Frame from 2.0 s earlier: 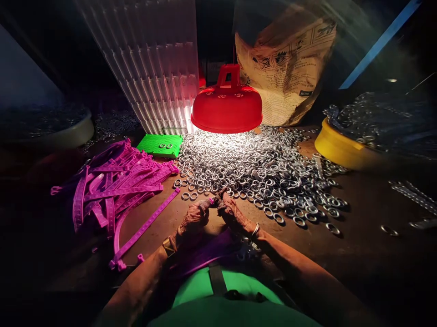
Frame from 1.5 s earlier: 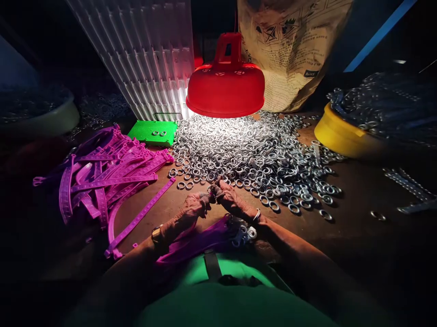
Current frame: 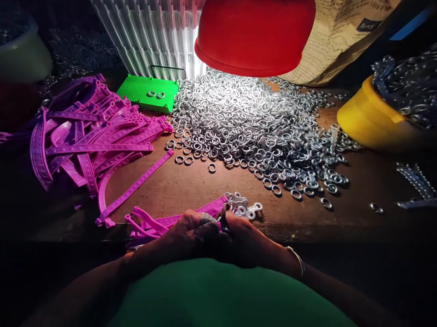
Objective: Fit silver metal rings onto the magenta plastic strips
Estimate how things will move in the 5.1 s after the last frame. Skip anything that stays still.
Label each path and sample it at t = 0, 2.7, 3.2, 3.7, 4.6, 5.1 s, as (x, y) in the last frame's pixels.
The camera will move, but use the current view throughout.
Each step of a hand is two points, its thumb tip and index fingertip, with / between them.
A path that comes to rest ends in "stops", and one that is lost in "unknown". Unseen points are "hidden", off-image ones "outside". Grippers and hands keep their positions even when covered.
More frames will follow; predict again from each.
magenta plastic strip: (137, 185) (204, 169) (194, 169) (193, 167) (190, 162) (185, 165)
silver metal ring: hidden hidden hidden (224, 120) (210, 165) hidden
right hand: (213, 238)/(220, 232) (204, 173)/(204, 170) (221, 109)/(216, 102) (221, 121)/(217, 114) (206, 161)/(204, 165) (226, 128)/(223, 126)

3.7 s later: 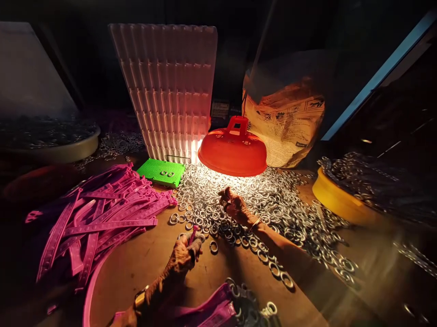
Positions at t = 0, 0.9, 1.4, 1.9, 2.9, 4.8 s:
magenta plastic strip: (197, 249) (197, 250) (192, 252) (194, 252) (197, 253) (211, 281)
silver metal ring: (223, 200) (213, 247) hidden hidden hidden hidden
silver metal ring: hidden hidden (228, 209) (211, 245) (209, 248) (216, 255)
right hand: (220, 201)/(217, 195) (209, 244)/(207, 246) (225, 209)/(223, 205) (211, 248)/(208, 253) (215, 258)/(211, 254) (220, 260)/(224, 265)

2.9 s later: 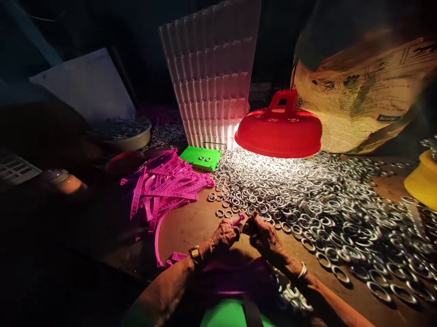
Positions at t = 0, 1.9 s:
magenta plastic strip: (236, 222) (245, 239)
silver metal ring: (246, 224) (254, 229)
left hand: (246, 224)/(244, 228) (258, 241)/(254, 246)
right hand: (253, 233)/(248, 229) (258, 234)/(262, 239)

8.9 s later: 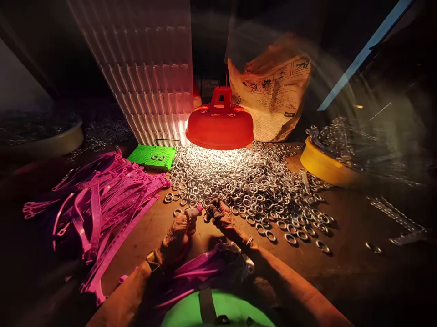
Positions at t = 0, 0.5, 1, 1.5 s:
magenta plastic strip: (190, 234) (192, 237) (180, 253) (210, 258)
silver metal ring: (208, 215) (208, 217) (211, 226) (218, 261)
left hand: (193, 212)/(199, 214) (209, 219)/(203, 225) unknown
right hand: (208, 206)/(208, 210) (207, 217)/(204, 216) (209, 238)/(206, 231) (211, 287)/(216, 279)

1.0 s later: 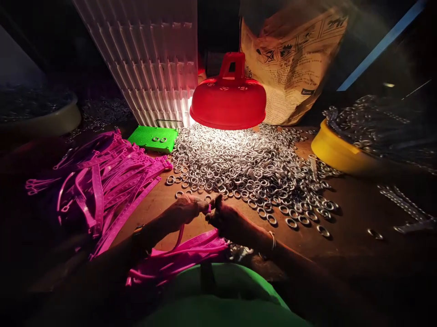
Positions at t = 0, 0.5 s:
magenta plastic strip: (182, 232) (211, 237)
silver metal ring: (212, 208) (219, 240)
right hand: (210, 219)/(208, 212) (211, 262)/(216, 256)

